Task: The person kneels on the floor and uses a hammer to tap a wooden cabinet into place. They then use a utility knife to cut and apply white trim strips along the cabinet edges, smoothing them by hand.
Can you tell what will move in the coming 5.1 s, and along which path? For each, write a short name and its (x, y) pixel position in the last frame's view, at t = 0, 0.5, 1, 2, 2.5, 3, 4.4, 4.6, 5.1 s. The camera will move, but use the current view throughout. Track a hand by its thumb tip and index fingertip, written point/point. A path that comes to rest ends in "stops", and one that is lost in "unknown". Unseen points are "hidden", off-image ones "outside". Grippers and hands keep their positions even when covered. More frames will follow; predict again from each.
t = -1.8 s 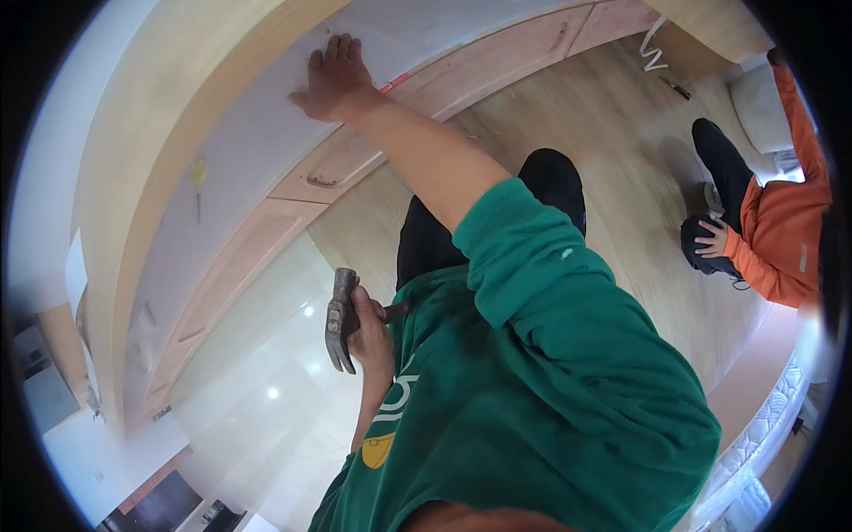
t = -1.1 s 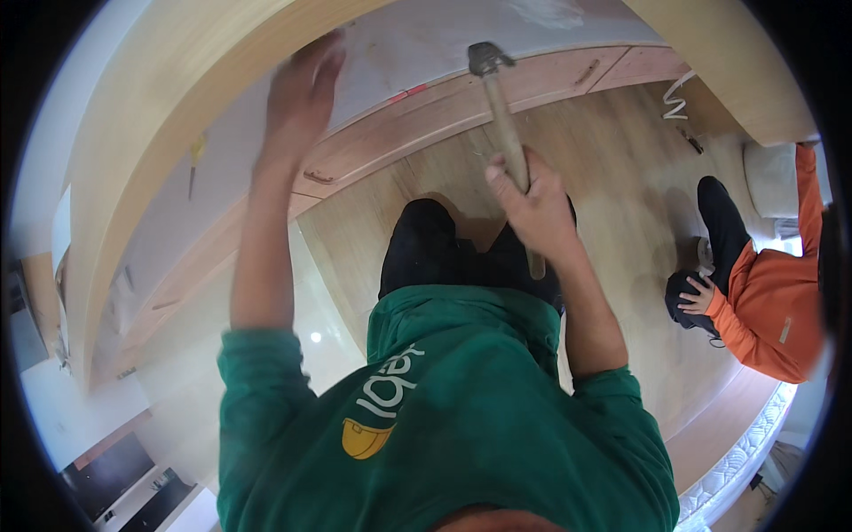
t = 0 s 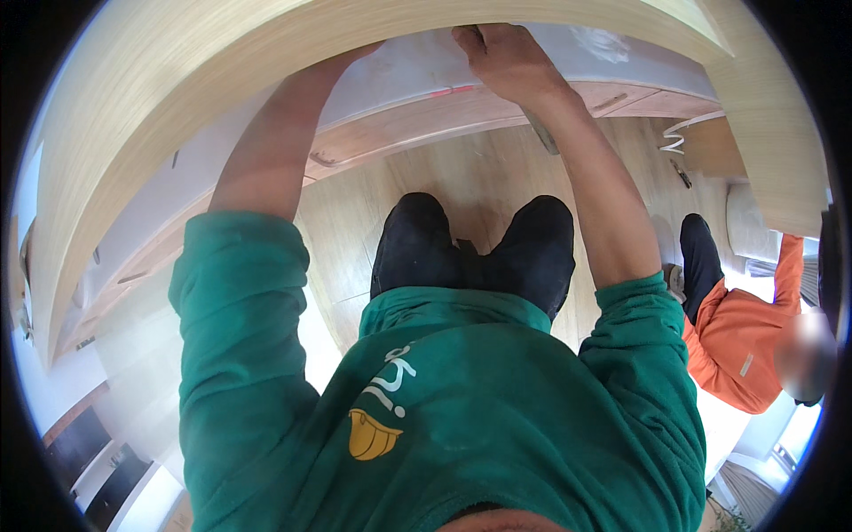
claw hammer with wooden handle: (499, 69) (491, 61) (490, 49) (535, 163) (536, 263) (536, 254) (497, 43) (487, 36) (482, 43)
left hand: (387, 8)/outside (388, 9)/outside (386, 9)/outside (384, 14)/(384, 0) (392, 27)/(399, 11) (401, 2)/outside (388, 13)/outside (383, 12)/outside (386, 8)/outside
right hand: (459, 32)/(473, 27) (471, 44)/(484, 39) (461, 14)/outside (530, 174)/(533, 168) (527, 269)/(526, 271) (529, 258)/(524, 260) (462, 20)/(470, 10) (464, 27)/(475, 18) (464, 37)/(486, 39)

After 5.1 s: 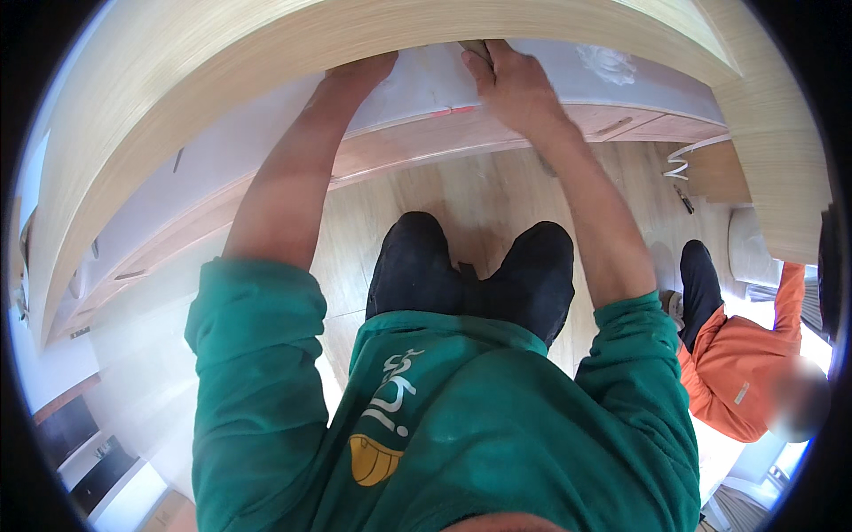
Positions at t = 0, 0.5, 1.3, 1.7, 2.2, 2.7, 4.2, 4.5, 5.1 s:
claw hammer with wooden handle: (487, 64) (493, 62) (503, 58) (539, 132) (572, 234) (526, 287) (536, 267) (528, 138) (515, 92)
left hand: (394, 24)/(382, 11) (399, 26)/(386, 13) (399, 24)/(387, 15) (394, 30)/(390, 16) (426, 94)/(438, 72) (430, 114)/(437, 81) (393, 25)/(391, 9) (393, 31)/(380, 12) (396, 24)/(391, 4)
right hand: (469, 58)/(492, 60) (474, 51)/(492, 51) (446, 17)/(455, 3) (419, 5)/outside (564, 232)/(560, 233) (514, 291)/(511, 290) (530, 273)/(520, 278) (525, 150)/(526, 144) (457, 30)/(462, 13)

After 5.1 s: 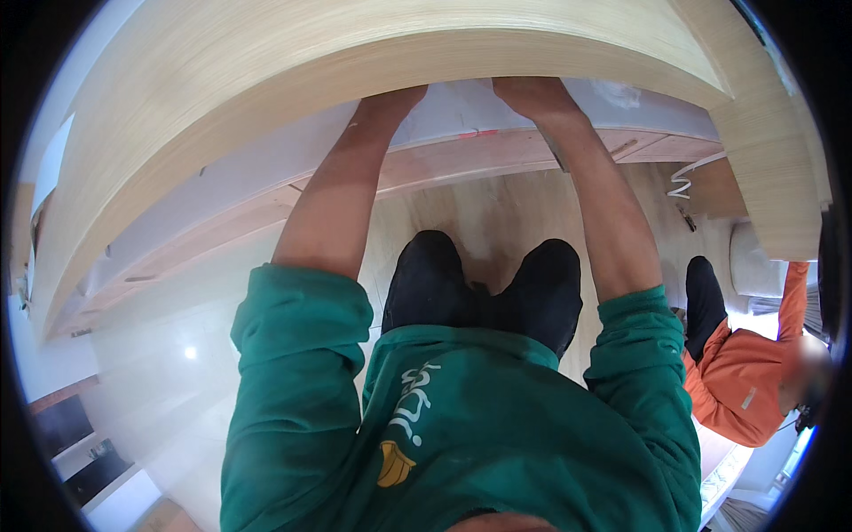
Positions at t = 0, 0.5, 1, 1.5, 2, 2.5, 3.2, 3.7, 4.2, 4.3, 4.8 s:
claw hammer with wooden handle: (535, 117) (505, 95) (511, 154) (515, 230) (564, 43) hidden hidden (622, 278) (623, 367) (625, 376) (623, 403)
left hand: (429, 48)/(424, 29) (412, 49)/(401, 36) (416, 58)/(408, 44) (438, 73)/(435, 49) (457, 79)/(427, 40) (459, 71)/(421, 36) (441, 73)/(423, 37) (455, 77)/(440, 40) (441, 96)/(438, 70) (438, 95)/(435, 69) (457, 116)/(460, 87)
right hand: (486, 58)/(489, 42) (465, 29)/(467, 14) (451, 23)/(460, 16) (505, 240)/(509, 234) (545, 38)/(562, 27) (524, 17)/(537, 10) (517, 13)/(530, 5) (609, 273)/(617, 258) (624, 372)/(627, 364) (624, 377)/(625, 371) (622, 407)/(627, 404)

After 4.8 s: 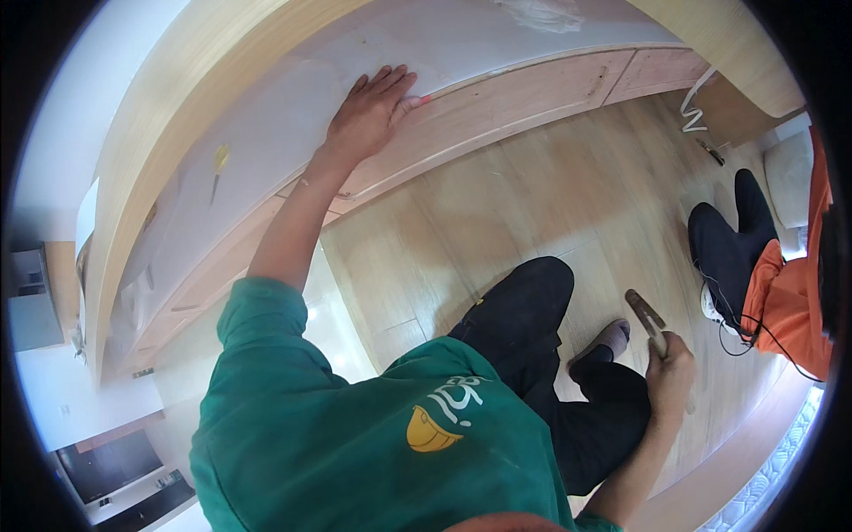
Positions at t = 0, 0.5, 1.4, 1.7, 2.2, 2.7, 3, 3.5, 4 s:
claw hammer with wooden handle: (659, 343) (663, 353) (694, 287) (684, 245) (670, 329) (695, 334) (713, 330) (714, 285) (732, 264)
left hand: (409, 101)/(407, 78) (522, 70)/(513, 39) (488, 58)/(482, 37) (465, 60)/(458, 42) (486, 58)/(478, 43) (502, 52)/(487, 35) (514, 53)/(501, 40) (523, 56)/(506, 37) (497, 75)/(484, 65)
right hand: (659, 348)/(663, 343) (638, 346)/(644, 345) (672, 282)/(672, 279) (665, 236)/(664, 234) (659, 324)/(660, 321) (686, 322)/(683, 323) (703, 317)/(701, 315) (699, 294)/(701, 278) (714, 251)/(708, 246)

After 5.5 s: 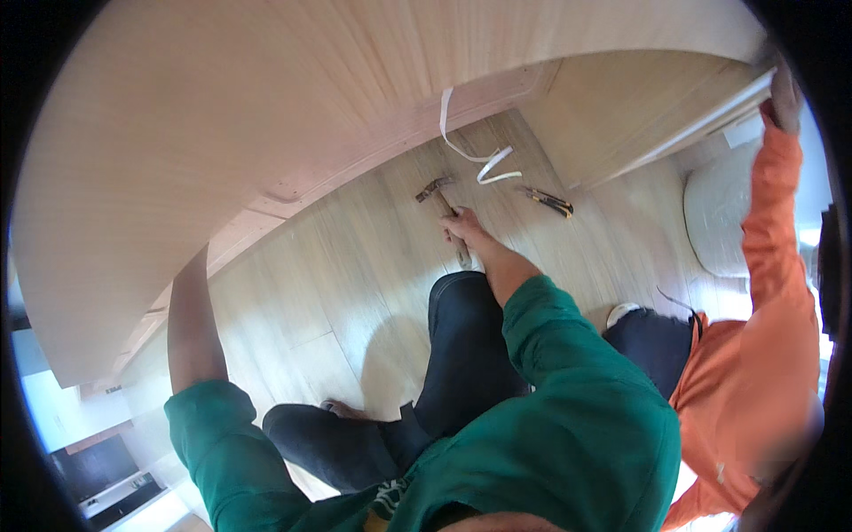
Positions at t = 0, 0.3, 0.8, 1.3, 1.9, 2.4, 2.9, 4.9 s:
black and yellow utility knife: (549, 201) (549, 201) (549, 201) (549, 201) (547, 205) (551, 180) (414, 194) (126, 225)
left hand: (227, 180)/(221, 171) (233, 176)/(220, 169) (237, 177)/(223, 163) (243, 165)/(230, 150) (296, 192)/(285, 187) (423, 265)/(406, 258) (405, 398)/(390, 394) unknown
right hand: (436, 222)/(441, 220) (435, 224)/(446, 212) (560, 314)/(561, 316) (582, 289)/(589, 280) (549, 217)/(551, 206) (539, 182)/(541, 182) (414, 201)/(404, 189) (145, 241)/(140, 224)

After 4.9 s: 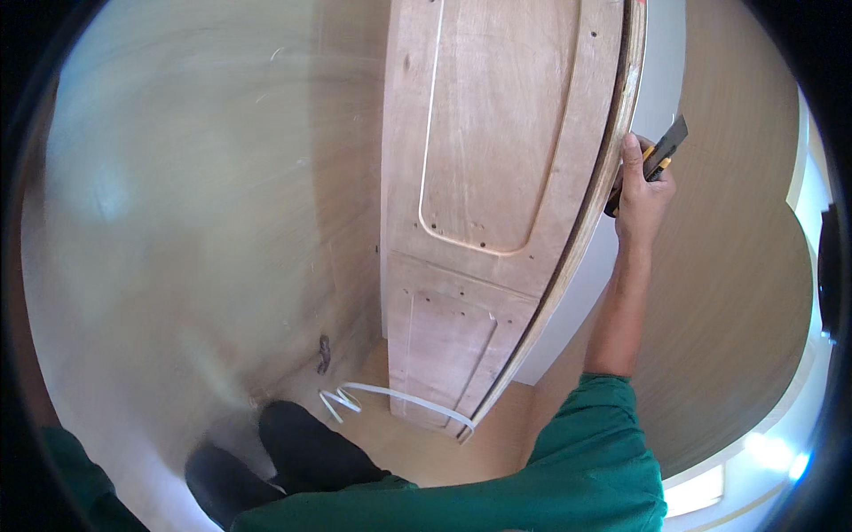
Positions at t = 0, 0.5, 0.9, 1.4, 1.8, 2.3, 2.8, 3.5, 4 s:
black and yellow utility knife: (650, 165) (668, 45) (674, 47) (682, 85) (667, 39) (671, 64) (666, 38) (653, 39) (671, 42)
right hand: (623, 141)/(623, 146) (639, 22)/(646, 39) (642, 26)/(646, 33) (677, 49)/(660, 50) (626, 8)/(644, 22) (662, 24)/(648, 34) (660, 27)/(654, 34) (642, 22)/(640, 33) (662, 27)/(657, 36)

